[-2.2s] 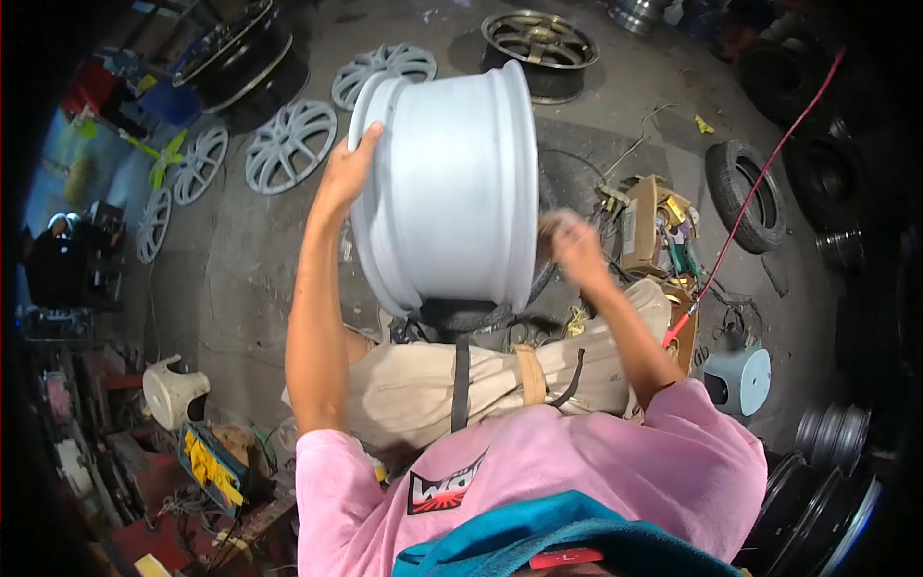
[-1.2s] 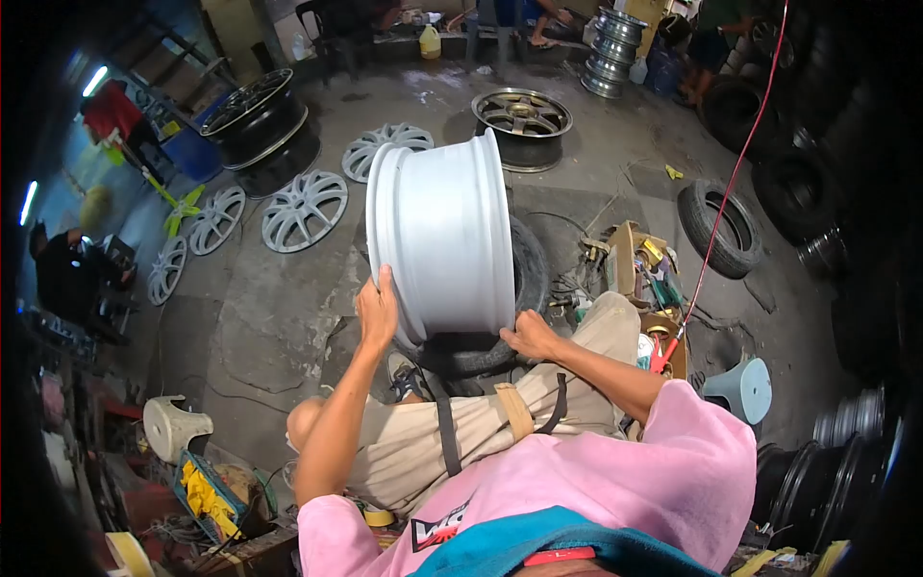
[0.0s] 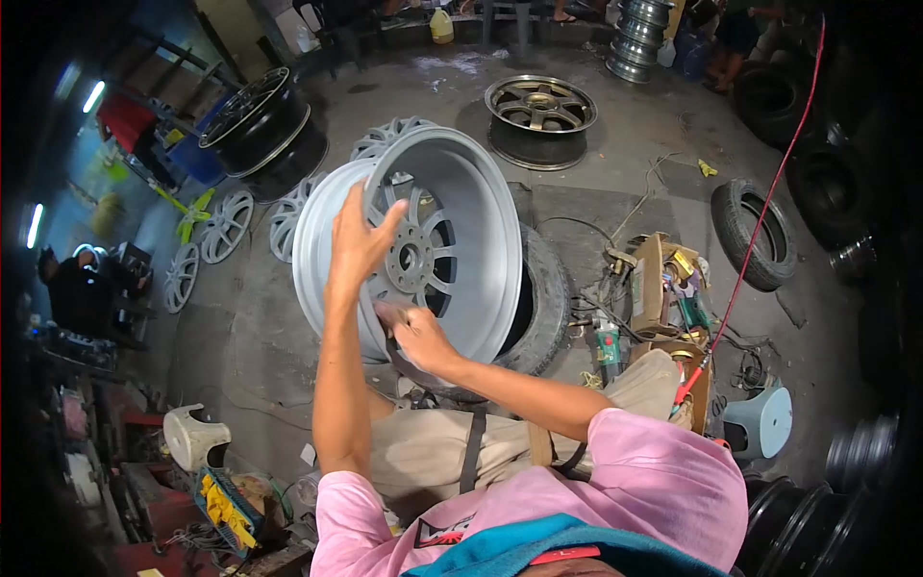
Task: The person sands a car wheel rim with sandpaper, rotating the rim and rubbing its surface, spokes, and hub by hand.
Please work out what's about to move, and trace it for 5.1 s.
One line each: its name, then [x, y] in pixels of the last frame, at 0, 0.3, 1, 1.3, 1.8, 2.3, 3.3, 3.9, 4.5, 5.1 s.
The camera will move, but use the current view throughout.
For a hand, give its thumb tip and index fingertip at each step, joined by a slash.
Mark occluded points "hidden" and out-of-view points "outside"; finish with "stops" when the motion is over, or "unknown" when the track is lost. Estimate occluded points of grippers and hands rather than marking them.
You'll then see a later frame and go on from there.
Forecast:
grey primed wheel rim: [414, 252] [403, 248] [402, 244] [399, 252] [399, 255] [399, 257] [400, 268] [404, 265] [398, 270] [406, 268]
tan sanding pad: [391, 313] [420, 362] [380, 341] [458, 325] [439, 329] [423, 344] [392, 341] [507, 228] [504, 242] [394, 319]
left hand: [398, 202]/[371, 179] [342, 221]/[339, 188] [364, 216]/[365, 186] [365, 218]/[364, 192] [375, 220]/[374, 191] [384, 214]/[378, 186] [367, 231]/[355, 194] [367, 217]/[362, 188] [372, 226]/[360, 191] [378, 212]/[357, 197]
right hand: [385, 305]/[384, 313] [420, 357]/[419, 364] [376, 335]/[370, 344] [463, 334]/[453, 334] [434, 330]/[436, 328] [420, 348]/[421, 346] [382, 342]/[388, 354] [514, 239]/[500, 229] [510, 242]/[504, 240] [389, 323]/[384, 325]

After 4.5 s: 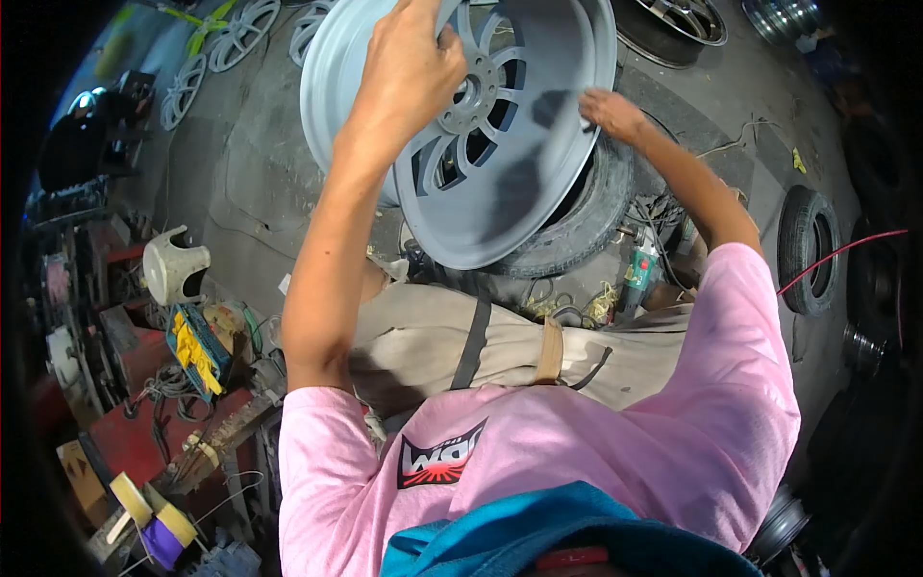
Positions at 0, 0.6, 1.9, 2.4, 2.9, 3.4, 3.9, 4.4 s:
grey primed wheel rim: [464, 108] [473, 106] [506, 120] [503, 119] [507, 115] [509, 97] [499, 71] [494, 57]
tan sanding pad: [587, 113] [433, 172] [524, 258] [514, 273] [548, 200] [492, 198] [462, 199] [447, 174]
left hand: [444, 34]/outside [458, 17]/outside [366, 116]/[350, 111] [366, 176]/[381, 185] outside/[412, 14] [597, 146]/[604, 74] [441, 37]/outside [419, 40]/outside
right hand: [594, 116]/[588, 110] [425, 177]/[416, 177] [523, 263]/[511, 249] [491, 292]/[511, 275] [538, 164]/[542, 210] [490, 176]/[489, 143] [471, 201]/[460, 190] [455, 176]/[453, 176]

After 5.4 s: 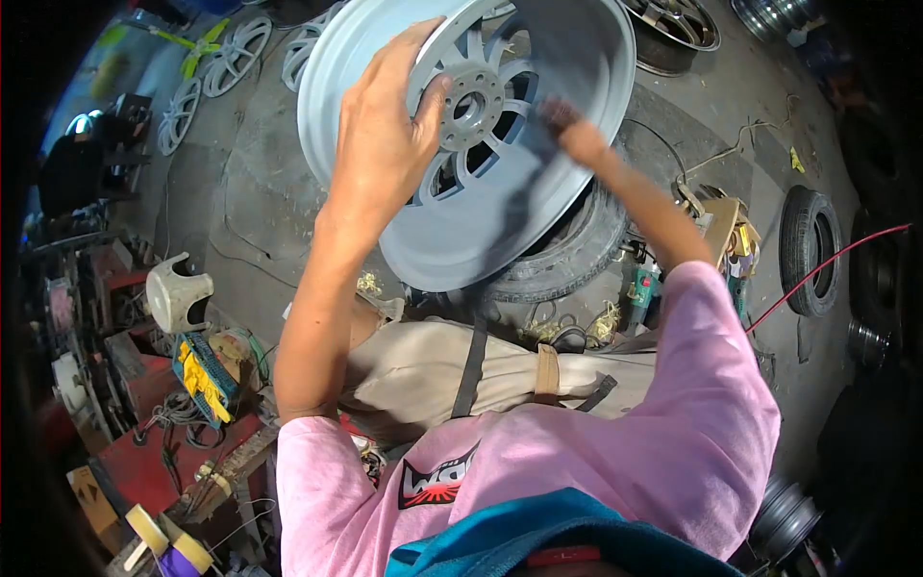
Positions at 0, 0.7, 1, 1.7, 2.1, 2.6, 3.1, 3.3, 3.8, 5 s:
grey primed wheel rim: [470, 127] [464, 131] [462, 137] [472, 186] [496, 158] [496, 148] [519, 161] [516, 147] [527, 152] [483, 112]
tan sanding pad: [552, 115] [467, 239] [607, 78] [557, 128] [513, 299] [488, 302] [516, 280] [527, 265] hidden [455, 208]
left hand: [444, 75]/[437, 28] [400, 82]/[420, 24] [403, 93]/[421, 26] [467, 109]/[477, 71] [338, 131]/[330, 117] [354, 174]/[366, 187] [406, 24]/[385, 69] [390, 39]/[371, 65] [542, 153]/[573, 89] [444, 64]/[460, 16]
right hand: [559, 131]/[540, 110] [477, 258]/[458, 230] [619, 112]/[602, 94] [616, 112]/[566, 101] [525, 296]/[518, 294] [466, 324]/[480, 292] [495, 269]/[500, 293] [547, 248]/[518, 259] [498, 213]/[473, 208] [454, 214]/[447, 207]

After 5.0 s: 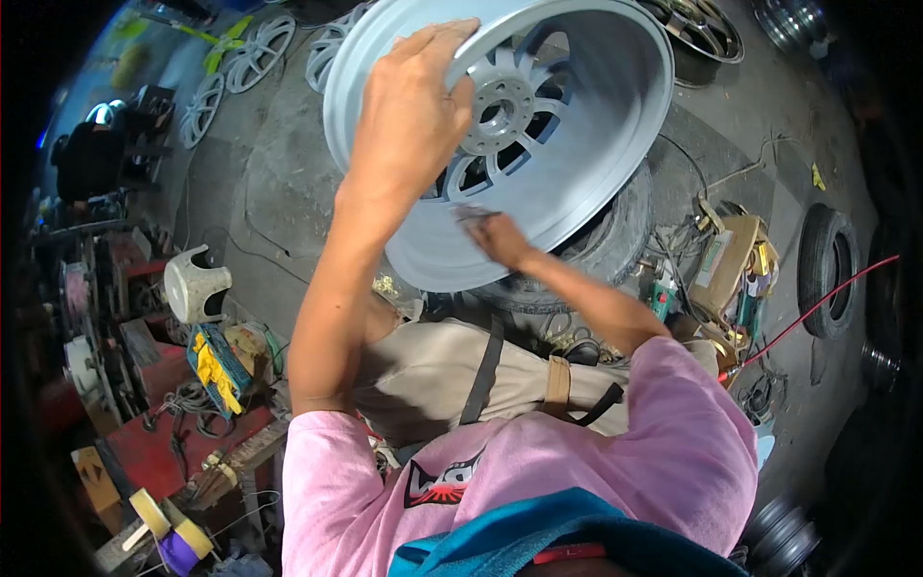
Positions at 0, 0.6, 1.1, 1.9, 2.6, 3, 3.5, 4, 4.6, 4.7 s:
tan sanding pad: [473, 218] [484, 205] [538, 179] [568, 157] [420, 246] [574, 193] [517, 137] [516, 83] [506, 129] [493, 126]
left hand: [457, 80]/[474, 29] [462, 90]/[471, 25] [457, 79]/[462, 32] [460, 73]/[464, 33] [452, 73]/[450, 38] [464, 81]/[459, 38] [484, 49]/[485, 36] [484, 44]/[479, 19] [473, 29]/[466, 10] [473, 29]/[465, 10]
right hand: [471, 224]/[465, 216] [473, 201]/[474, 195] [534, 191]/[525, 177] [573, 169]/[559, 151] [433, 262]/[422, 244] [590, 208]/[578, 185] [546, 127]/[514, 120] [506, 86]/[504, 75] [492, 143]/[491, 131] [487, 137]/[484, 129]

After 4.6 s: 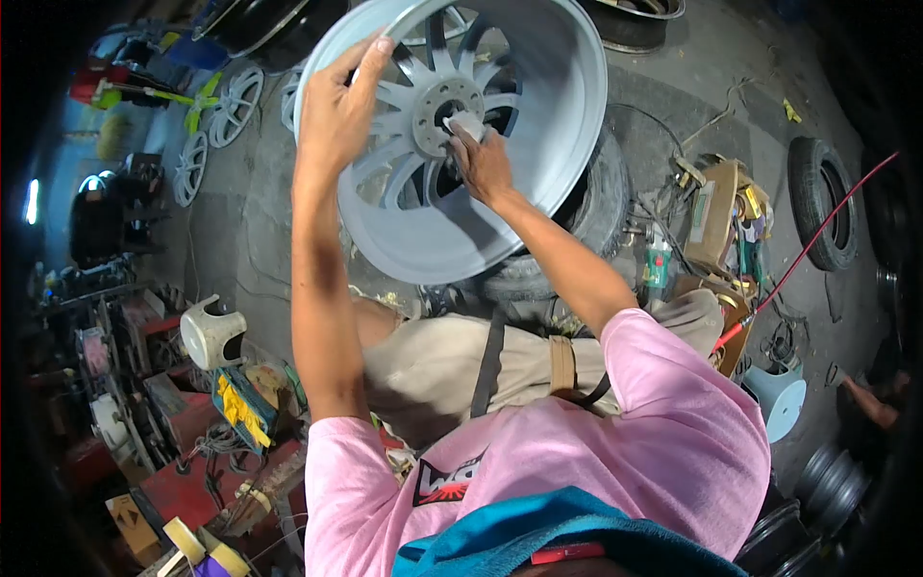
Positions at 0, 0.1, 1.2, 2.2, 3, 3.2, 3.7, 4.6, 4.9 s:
grey primed wheel rim: [451, 130] [452, 130] [480, 131] stops
tan sanding pad: [464, 128] [452, 128] [605, 346] [307, 268] hidden hidden hidden hidden hidden
left hand: [389, 46]/[386, 32] [389, 46]/[386, 32] [635, 345]/[646, 331] [310, 314]/[307, 307] [354, 376]/[358, 377] [356, 370]/[361, 372] [371, 364]/[367, 362] [383, 363]/[380, 360] [386, 372]/[390, 372]
right hand: [454, 143]/[452, 133] [448, 139]/[445, 133] [650, 372]/[636, 363] [690, 363]/[689, 361] [662, 348]/[666, 344] [671, 345]/[674, 344] [690, 356]/[695, 347] [737, 337]/[742, 325] [714, 292]/[723, 281]

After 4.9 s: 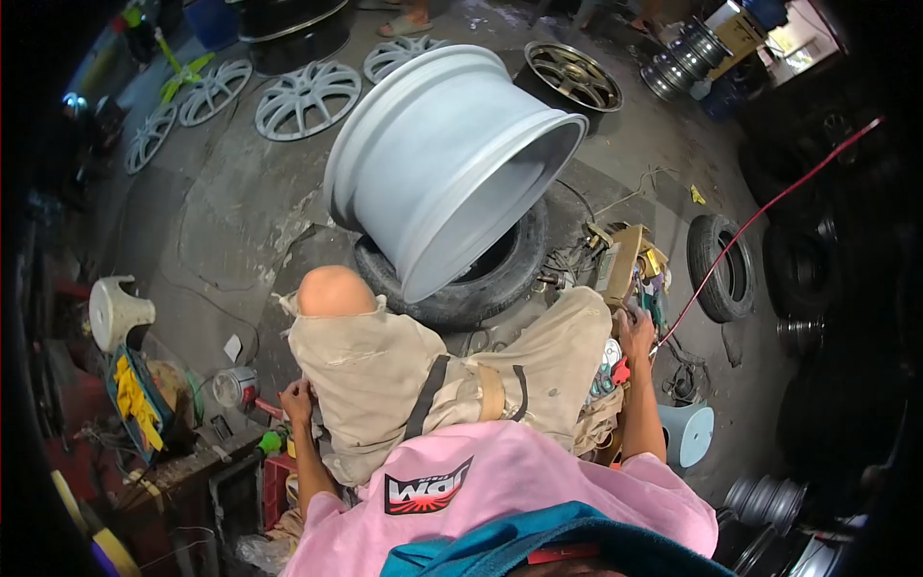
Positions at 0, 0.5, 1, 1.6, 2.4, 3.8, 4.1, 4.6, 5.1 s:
tan sanding pad: hidden [302, 384] [263, 399] [281, 382] stops
left hand: [303, 381]/[306, 383] [295, 400]/[303, 406] [259, 416]/[263, 413] [371, 434]/[374, 432] [320, 420]/[317, 426] [300, 399]/[297, 402] [313, 404]/[314, 405] [304, 419]/[306, 416] [309, 409]/[307, 413]
right hand: [623, 312]/[630, 305] [559, 235]/[567, 238] [551, 246]/[554, 251] [547, 243]/[549, 251] [544, 243]/[548, 252] [548, 244]/[556, 250] [546, 243]/[552, 251] [546, 243]/[546, 248] [542, 243]/[542, 249]

